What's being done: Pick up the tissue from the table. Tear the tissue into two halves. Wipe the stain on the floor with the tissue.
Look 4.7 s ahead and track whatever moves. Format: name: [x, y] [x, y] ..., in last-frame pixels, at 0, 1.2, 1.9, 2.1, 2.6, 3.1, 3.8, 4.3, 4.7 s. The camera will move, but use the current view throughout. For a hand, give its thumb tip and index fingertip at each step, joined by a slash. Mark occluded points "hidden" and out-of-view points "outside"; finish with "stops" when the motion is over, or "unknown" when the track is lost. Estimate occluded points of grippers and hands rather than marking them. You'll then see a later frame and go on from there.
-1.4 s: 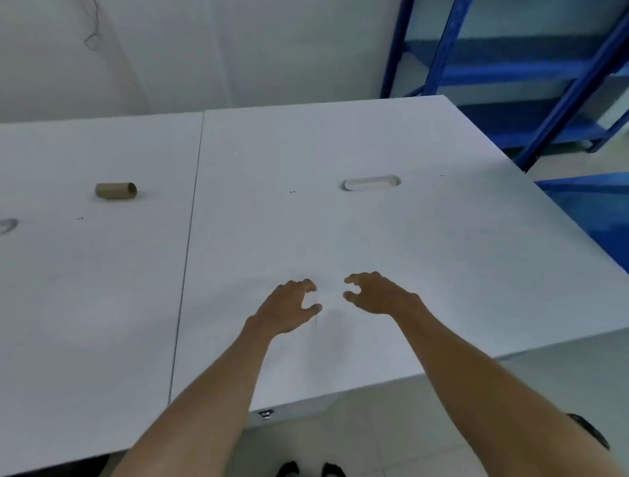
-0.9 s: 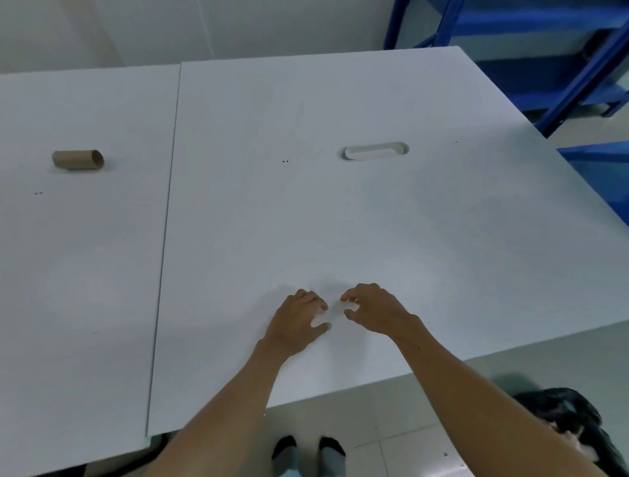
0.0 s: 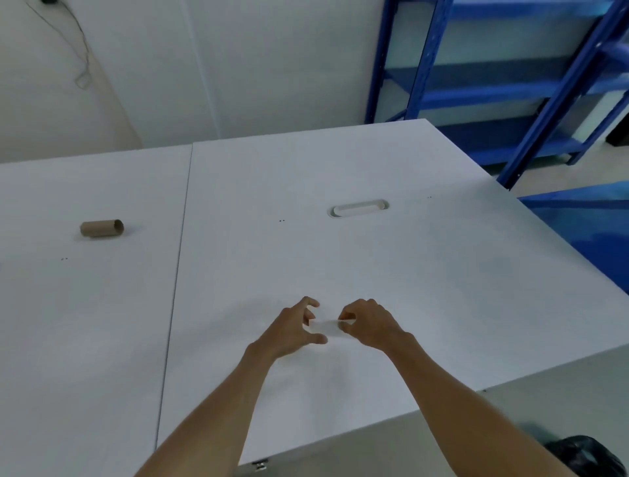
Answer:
white tissue: [325, 326] outside hidden hidden hidden outside outside outside outside
left hand: [329, 340]/[320, 310] [546, 180]/[528, 178] outside unknown
right hand: [342, 322]/[341, 323] [591, 191]/[580, 200] unknown

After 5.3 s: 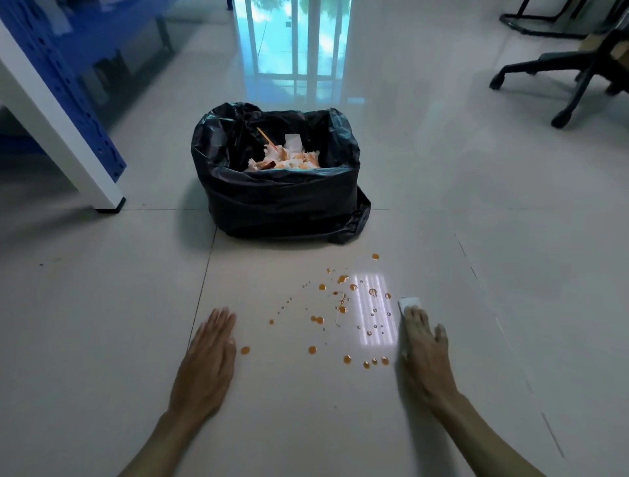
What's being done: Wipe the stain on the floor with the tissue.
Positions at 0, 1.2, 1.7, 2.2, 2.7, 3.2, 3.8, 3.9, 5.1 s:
white tissue: [409, 305] [303, 294] [379, 303] [259, 308] [306, 304] [437, 331] [267, 321] [239, 330] [287, 336]
left hand: [230, 340]/[231, 312] [228, 336]/[232, 311] [229, 345]/[227, 317] [225, 347]/[225, 319] [225, 346]/[225, 318] [231, 351]/[224, 321] [227, 355]/[224, 322] [225, 354]/[223, 323] [235, 364]/[225, 329]
right hand: [419, 356]/[412, 313] [319, 338]/[306, 299] [360, 332]/[379, 302] [239, 349]/[255, 315] [295, 342]/[306, 316] [415, 361]/[430, 338] [245, 365]/[261, 333] [232, 382]/[234, 349] [266, 387]/[282, 350]

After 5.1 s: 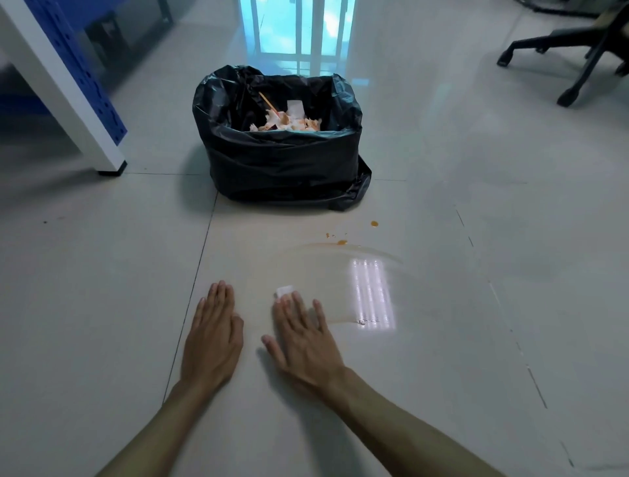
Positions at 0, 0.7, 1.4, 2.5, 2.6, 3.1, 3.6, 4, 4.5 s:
white tissue: [285, 292] [417, 294] [273, 305] [276, 247] [286, 255] [412, 228] [265, 233] [355, 237] [369, 219]
left hand: [234, 316]/[225, 285] [234, 321]/[225, 289] [229, 316]/[226, 288] [235, 277]/[235, 251] [235, 276]/[235, 251] [244, 264]/[240, 241] [239, 260]/[244, 240] [238, 262]/[242, 240] [236, 274]/[239, 250]
right hand: [264, 336]/[280, 306] [392, 324]/[410, 300] [274, 349]/[276, 314] [259, 287]/[272, 253] [275, 294]/[284, 262] [386, 246]/[409, 230] [247, 267]/[261, 241] [343, 266]/[350, 257] [344, 237]/[365, 220]

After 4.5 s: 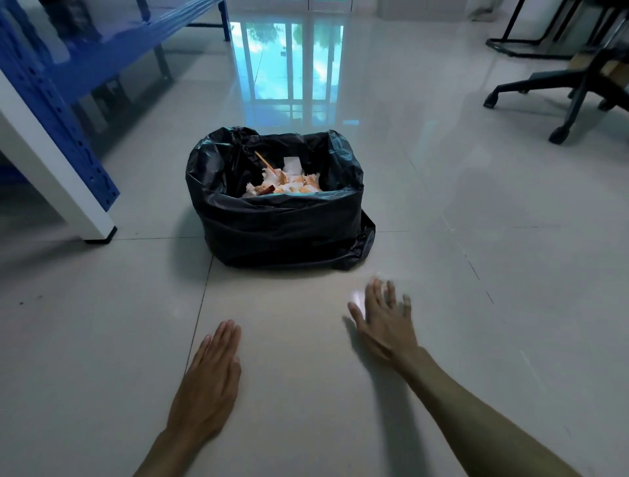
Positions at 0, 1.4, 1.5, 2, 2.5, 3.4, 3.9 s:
white tissue: [378, 279] [239, 381] [257, 385] [470, 381] [330, 391] [317, 365] [357, 335]
left hand: [233, 358]/[236, 325] [211, 410]/[220, 369] [214, 409]/[220, 369] [228, 416]/[222, 371] [225, 416]/[221, 373] [223, 403]/[226, 371] [215, 379]/[218, 350]
right hand: [352, 303]/[374, 279] [225, 449]/[236, 402] [253, 451]/[257, 398] [438, 418]/[455, 381] [349, 441]/[327, 403] [318, 399]/[323, 363] [369, 344]/[362, 332]

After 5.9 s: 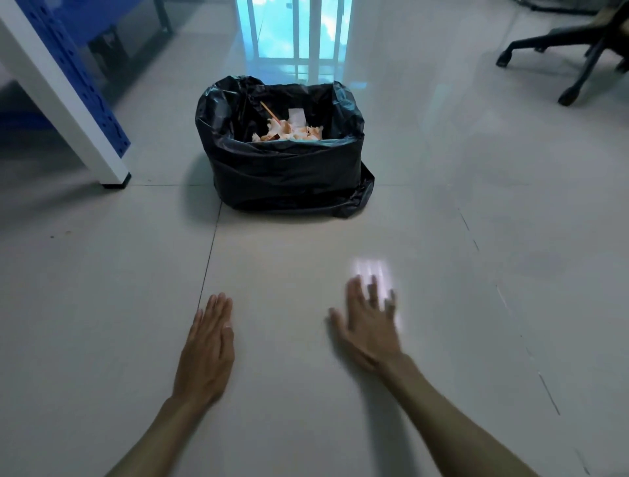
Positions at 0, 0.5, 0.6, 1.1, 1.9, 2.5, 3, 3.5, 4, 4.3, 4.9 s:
white tissue: hidden [317, 331] [367, 313] hidden hidden hidden hidden hidden hidden hidden hidden
left hand: [226, 325]/[226, 298] [225, 326]/[225, 300] [226, 327]/[226, 300] [231, 332]/[225, 302] [234, 308]/[229, 286] [233, 279]/[231, 260] [247, 268]/[235, 245] [244, 265]/[236, 241] [244, 265]/[236, 242] [239, 261]/[236, 241] [233, 290]/[229, 269]
right hand: [333, 310]/[353, 283] [308, 339]/[313, 307] [368, 318]/[370, 291] [313, 352]/[319, 321] [402, 295]/[434, 276] [267, 295]/[283, 259] [389, 259]/[424, 246] [267, 280]/[281, 249] [349, 227]/[377, 215] [244, 252]/[258, 229] [392, 258]/[416, 243]

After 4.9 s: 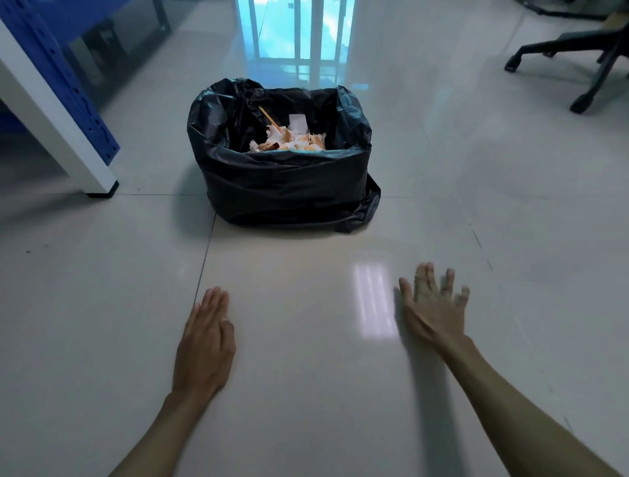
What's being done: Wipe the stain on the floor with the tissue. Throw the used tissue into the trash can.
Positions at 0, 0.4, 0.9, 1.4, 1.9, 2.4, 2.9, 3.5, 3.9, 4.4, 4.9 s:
left hand: [225, 319]/[222, 292] [227, 347]/[225, 314] [230, 353]/[225, 318] [236, 354]/[231, 318] [240, 355]/[232, 316] [268, 311]/[260, 276] [279, 174]/[267, 141] [275, 176]/[260, 142] [277, 175]/[260, 143] [267, 175]/[258, 150] [259, 160]/[248, 139]
right hand: [401, 282]/[426, 264] [246, 365]/[262, 326] [372, 345]/[386, 308] [289, 395]/[301, 352] [308, 328]/[310, 305] [363, 305]/[350, 296] [355, 312]/[348, 301] [357, 217]/[345, 193] [315, 41]/[316, 27] [306, 115]/[300, 100] [330, 117]/[326, 94]

